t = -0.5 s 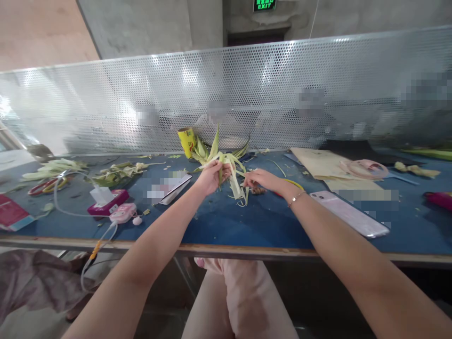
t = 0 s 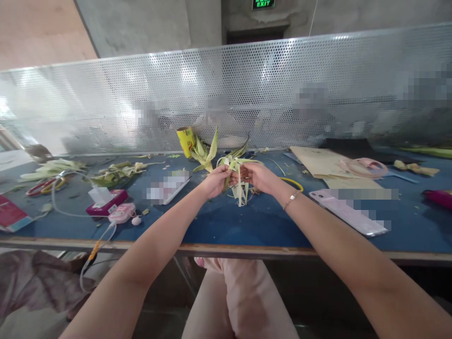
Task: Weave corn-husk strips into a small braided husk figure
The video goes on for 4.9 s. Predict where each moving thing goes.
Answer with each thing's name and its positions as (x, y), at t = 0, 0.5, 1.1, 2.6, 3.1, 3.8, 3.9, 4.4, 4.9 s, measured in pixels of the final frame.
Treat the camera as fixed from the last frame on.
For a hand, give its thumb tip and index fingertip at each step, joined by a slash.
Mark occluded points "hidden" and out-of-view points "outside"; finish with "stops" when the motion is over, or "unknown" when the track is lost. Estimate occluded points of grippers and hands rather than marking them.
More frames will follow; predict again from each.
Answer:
right hand: (241, 166)/(241, 168) (235, 173)/(238, 176) (239, 167)/(240, 171) (231, 174)/(232, 184) (231, 176)/(232, 185) (233, 174)/(229, 171) (232, 174)/(229, 175) (231, 175)/(229, 178) (233, 174)/(233, 178)

